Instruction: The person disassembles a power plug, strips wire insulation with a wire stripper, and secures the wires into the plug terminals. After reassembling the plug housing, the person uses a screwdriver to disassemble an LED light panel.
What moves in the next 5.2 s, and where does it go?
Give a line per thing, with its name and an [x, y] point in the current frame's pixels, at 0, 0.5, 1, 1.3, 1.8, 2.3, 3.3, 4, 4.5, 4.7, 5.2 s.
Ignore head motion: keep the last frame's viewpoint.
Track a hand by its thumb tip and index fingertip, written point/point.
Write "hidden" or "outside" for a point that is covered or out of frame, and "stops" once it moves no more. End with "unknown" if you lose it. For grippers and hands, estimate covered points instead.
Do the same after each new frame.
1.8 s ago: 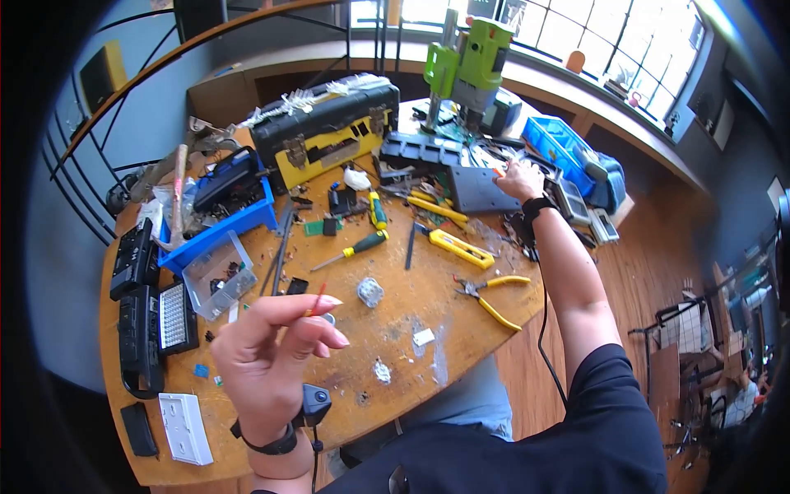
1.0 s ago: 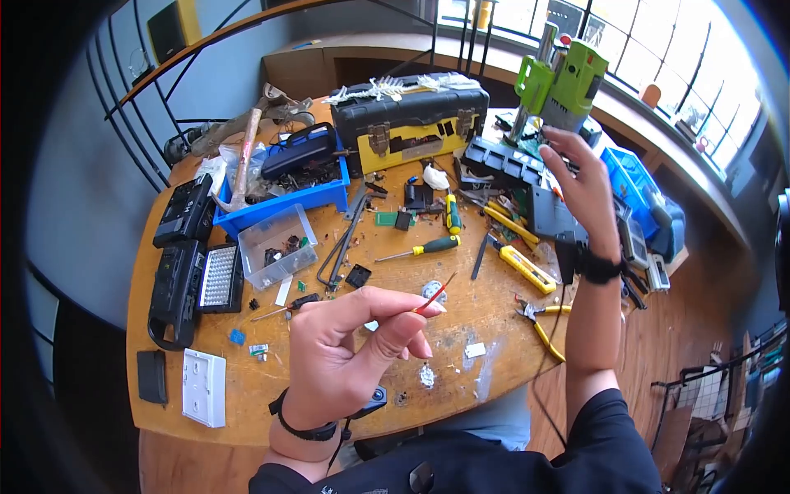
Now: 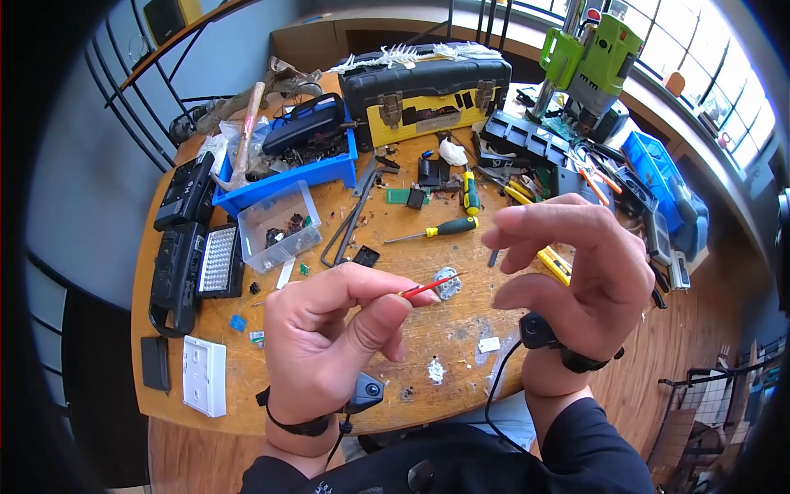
red and yellow wires: [417, 290] [425, 295] [418, 289] [433, 308] [440, 316] [425, 301] [422, 305] [418, 291] [416, 304] [420, 293] [416, 287]
left hand: [409, 304]/[415, 290] [412, 305]/[418, 290] [395, 294]/[399, 271] [428, 312]/[431, 297] [433, 317]/[439, 303] [420, 302]/[426, 295] [410, 300]/[415, 297] [417, 299]/[406, 283] [411, 302]/[407, 288] [419, 298]/[411, 282] [403, 288]/[398, 275]
right hand: [496, 270]/[510, 227] [468, 281]/[481, 270] [459, 285]/[475, 275] [433, 322]/[441, 281] [463, 310]/[469, 298] [439, 308]/[440, 285] [444, 303]/[447, 273] [459, 302]/[483, 282] [446, 311]/[439, 290] [445, 296]/[446, 281] [451, 276]/[472, 246]

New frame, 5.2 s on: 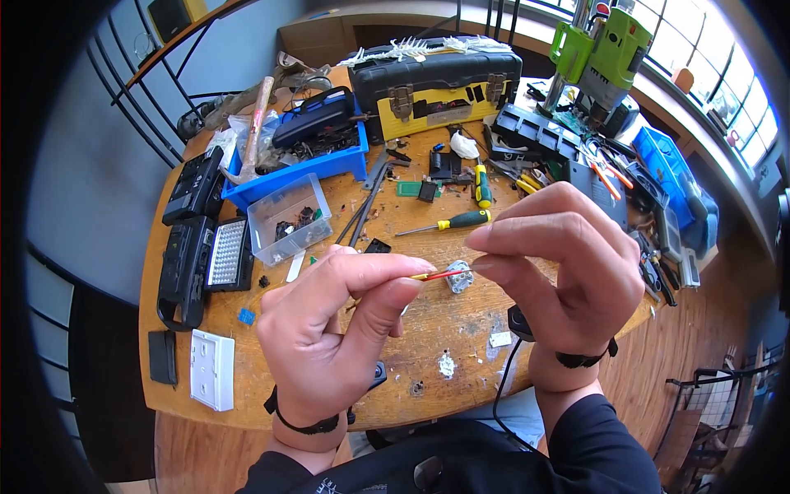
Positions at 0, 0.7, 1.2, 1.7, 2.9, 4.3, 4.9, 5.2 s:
red and yellow wires: [431, 277] [429, 285] [436, 315] [439, 290] [423, 303] [419, 302] [411, 352] [411, 363]
left hand: [417, 277]/[413, 264] [413, 280]/[416, 278] [425, 307]/[428, 307] [436, 296]/[425, 277] [409, 300]/[405, 294] [407, 304]/[397, 291] [392, 325]/[402, 333] [393, 334]/[403, 348]
right hand: [467, 264]/[489, 233] [464, 281]/[467, 257] [463, 313]/[458, 299] [452, 297]/[474, 289] [454, 305]/[460, 278] [477, 296]/[492, 247] [456, 327]/[436, 307] [448, 340]/[429, 337]

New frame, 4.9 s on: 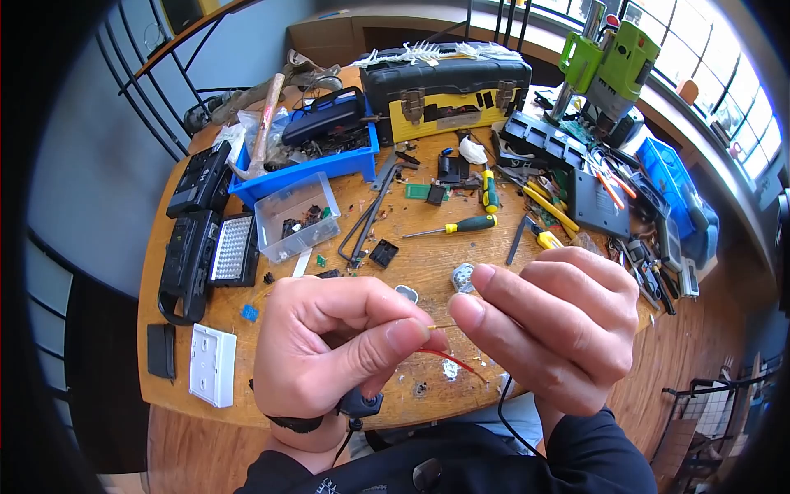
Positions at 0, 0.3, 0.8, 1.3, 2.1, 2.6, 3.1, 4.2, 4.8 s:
red and yellow wires: [436, 346] [435, 357] [451, 290] [436, 288] [436, 322] [429, 285] [428, 298] [431, 305] [432, 294]
left hand: [419, 319]/[426, 328] [420, 328]/[427, 342] [444, 294]/[435, 277] [428, 296]/[418, 281] [424, 315]/[426, 321] [427, 297]/[410, 282] [409, 291]/[409, 291] [424, 311]/[409, 293] [422, 298]/[404, 285]
right hand: [477, 323]/[464, 302] [469, 335]/[456, 330] [476, 292]/[482, 271] [484, 283]/[501, 260] [458, 314]/[455, 290] [473, 286]/[469, 268] [459, 286]/[440, 270] [460, 296]/[457, 283] [456, 297]/[479, 265]

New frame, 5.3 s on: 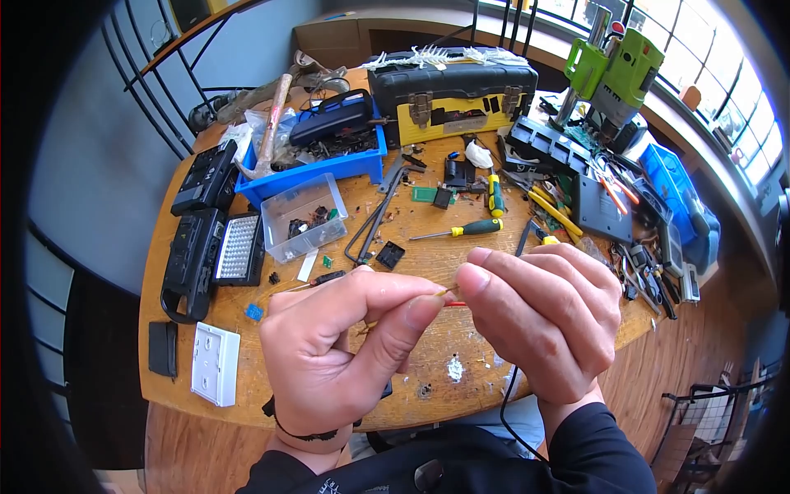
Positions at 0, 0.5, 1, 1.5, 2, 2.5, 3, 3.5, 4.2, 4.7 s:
red and yellow wires: [448, 299] [448, 298] [454, 299] [454, 297] [480, 330] [491, 352] [484, 350] [482, 329] [478, 329] [469, 293]
right hand: [471, 288]/[466, 270] [465, 287]/[464, 267] [470, 284]/[470, 272] [473, 293]/[476, 273] [493, 313]/[498, 289] [495, 342]/[500, 325] [485, 340]/[498, 327] [513, 297]/[519, 268] [482, 317]/[490, 297] [486, 297]/[490, 288]

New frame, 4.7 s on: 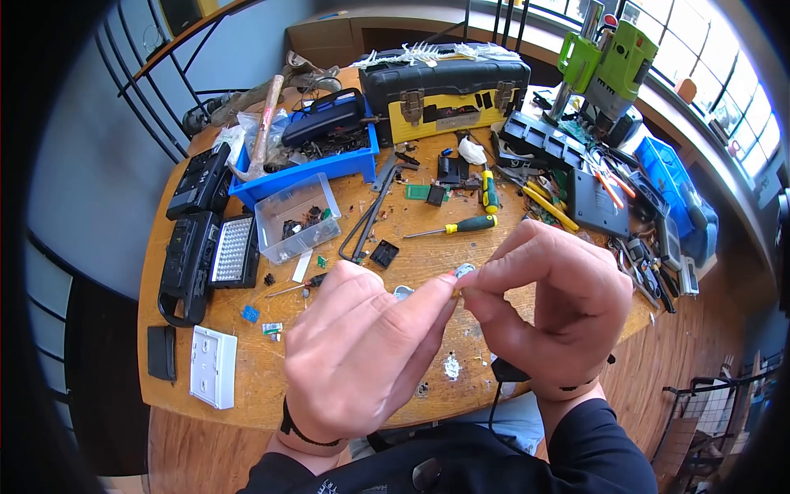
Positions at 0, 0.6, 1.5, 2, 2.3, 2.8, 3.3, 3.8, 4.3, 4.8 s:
red and yellow wires: [457, 291] [467, 319] [453, 279] [461, 312] [459, 345] [479, 388] [468, 321] [474, 288] [466, 308] [471, 350]
left hand: [435, 301]/[440, 274] [452, 324]/[452, 312] [434, 294]/[440, 269] [444, 305]/[444, 302] [445, 309]/[460, 324] [478, 347]/[491, 379] [458, 320]/[456, 303] [450, 299]/[456, 275] [457, 312]/[451, 300] [465, 338]/[467, 338]
right hand: [475, 296]/[477, 287] [486, 322]/[489, 311] [459, 283]/[470, 267] [501, 277]/[521, 249] [472, 316]/[478, 278] [492, 349]/[501, 328] [473, 316]/[495, 304] [501, 280]/[508, 252] [498, 306]/[493, 287] [494, 321]/[486, 299]

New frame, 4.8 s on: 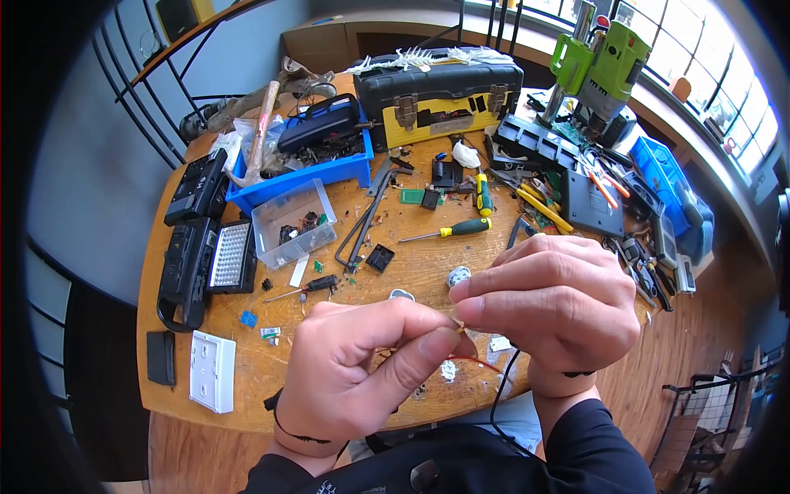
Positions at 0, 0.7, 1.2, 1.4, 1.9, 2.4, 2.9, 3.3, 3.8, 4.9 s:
red and yellow wires: [460, 350] [449, 375] [454, 350] [458, 341] [464, 306] [460, 305] [464, 313] [467, 306] [470, 296] [460, 318]
left hand: [454, 338]/[457, 338] [444, 334]/[452, 367] [450, 333]/[453, 346] [447, 335]/[447, 334] [453, 314]/[449, 297] [457, 310]/[446, 291] [455, 315]/[448, 297] [448, 309]/[456, 290] [455, 306]/[451, 283] [449, 326]/[448, 302]
right hand: [482, 321]/[473, 300] [476, 336]/[466, 309] [474, 328]/[467, 304] [474, 321]/[468, 302] [479, 309]/[485, 296] [474, 316]/[482, 286] [476, 311]/[484, 294] [473, 313]/[491, 303] [491, 303]/[505, 269] [473, 322]/[481, 307]

